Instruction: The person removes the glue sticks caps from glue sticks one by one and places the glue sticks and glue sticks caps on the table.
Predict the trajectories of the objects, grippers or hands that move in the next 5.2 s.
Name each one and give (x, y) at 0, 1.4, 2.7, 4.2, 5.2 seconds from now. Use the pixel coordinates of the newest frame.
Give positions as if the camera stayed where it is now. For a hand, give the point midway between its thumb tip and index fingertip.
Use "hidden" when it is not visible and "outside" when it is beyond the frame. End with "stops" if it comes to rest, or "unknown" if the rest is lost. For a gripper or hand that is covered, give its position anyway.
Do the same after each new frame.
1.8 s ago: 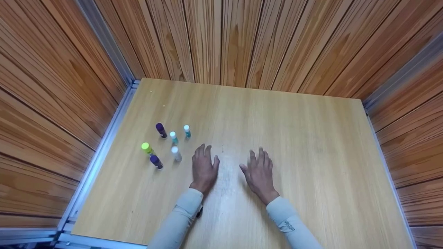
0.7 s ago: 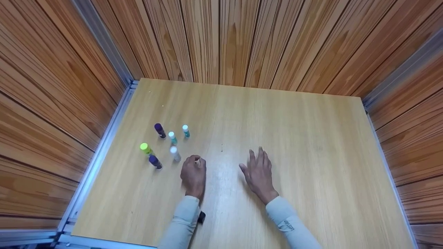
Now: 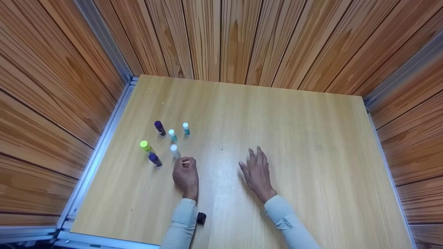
white glue stick: (176, 153) (176, 153) (176, 153) (179, 151) (203, 143)
translucent glue stick cap: (174, 148) (174, 148) (174, 148) (178, 148) (203, 141)
left hand: (195, 159) (182, 159) (178, 149) (182, 149) (206, 147)
right hand: (249, 156) (229, 149) (201, 146) (188, 145) (203, 142)

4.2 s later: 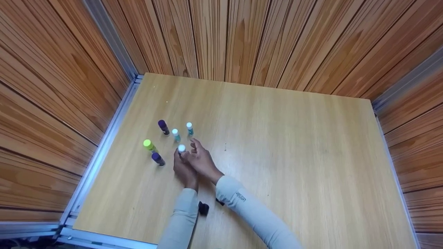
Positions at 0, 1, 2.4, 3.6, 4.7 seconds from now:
white glue stick: (182, 151) (207, 144) (235, 141) (233, 143) (232, 145)
translucent glue stick cap: (181, 148) (207, 142) (236, 139) (244, 137) (246, 142)
left hand: (185, 149) (210, 148) (237, 145) stops
right hand: (191, 145) (207, 142) (238, 138) (246, 136) (247, 141)

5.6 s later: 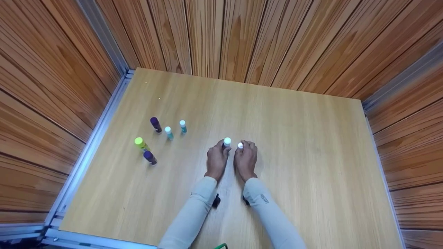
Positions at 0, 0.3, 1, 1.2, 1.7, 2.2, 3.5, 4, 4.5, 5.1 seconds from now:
left hand: (232, 145) (231, 145) (232, 145) (232, 145) (229, 145) (214, 144) (192, 131) (189, 127) (184, 125) (188, 123)

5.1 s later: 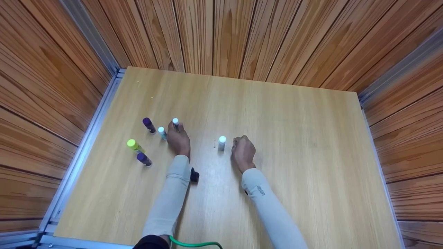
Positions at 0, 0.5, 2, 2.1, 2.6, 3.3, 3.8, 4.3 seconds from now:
teal glue stick: (176, 125) (180, 127) (196, 135) (197, 136) (200, 143) (204, 147) (205, 148) (205, 152)
small white glue stick cap: (175, 121) (180, 123) (197, 131) (198, 132) (202, 140) (207, 144) (208, 146) (212, 149)
left hand: (181, 122) (186, 125) (204, 134) (205, 135) (209, 143) (211, 146) (212, 148) (214, 150)
right hand: (238, 141) (238, 140) (238, 141) (238, 140) (237, 141) (242, 141) (241, 150) (230, 158)

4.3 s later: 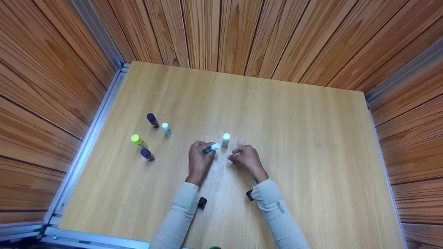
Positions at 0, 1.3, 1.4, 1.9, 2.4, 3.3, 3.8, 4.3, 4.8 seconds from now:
teal glue stick: (209, 149) (220, 158) (220, 158) (221, 156) stops
small white glue stick cap: (215, 147) (225, 159) (225, 158) (227, 154) (231, 153) (240, 156) stops
left hand: (218, 147) (224, 156) (224, 156) (225, 155) stops

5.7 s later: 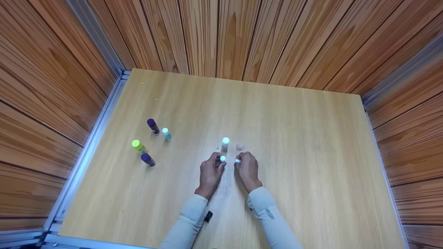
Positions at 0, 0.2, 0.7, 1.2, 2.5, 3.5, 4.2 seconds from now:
left hand: (227, 160) (227, 160) (228, 161) (228, 160) (182, 145) (169, 134) (173, 131)

